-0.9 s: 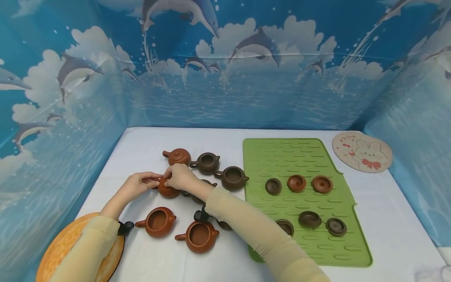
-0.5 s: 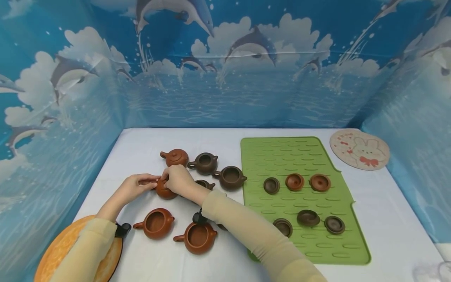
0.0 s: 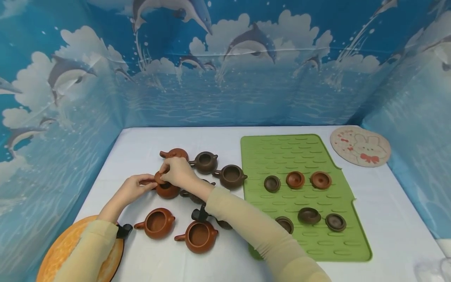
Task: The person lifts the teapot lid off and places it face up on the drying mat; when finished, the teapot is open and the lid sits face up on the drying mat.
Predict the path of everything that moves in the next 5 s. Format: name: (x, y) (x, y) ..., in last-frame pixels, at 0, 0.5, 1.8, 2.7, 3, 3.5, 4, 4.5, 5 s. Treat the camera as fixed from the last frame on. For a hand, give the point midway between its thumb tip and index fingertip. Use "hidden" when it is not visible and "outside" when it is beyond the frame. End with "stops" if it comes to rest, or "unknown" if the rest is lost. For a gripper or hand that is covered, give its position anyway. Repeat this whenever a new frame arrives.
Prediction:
small reddish-brown teapot lid: (159, 178) (212, 145) (270, 161) stops
small reddish-brown teapot lid: (177, 154) (177, 154) (177, 154) (177, 154) (177, 154) (175, 156) (174, 156) (173, 154) (203, 135)
left hand: (164, 181) (165, 181) (165, 181) (163, 165) (167, 151) (174, 155) stops
right hand: (168, 175) (222, 144) (279, 154) (269, 141) (228, 139) (181, 153) (178, 155) (180, 153) (212, 133)

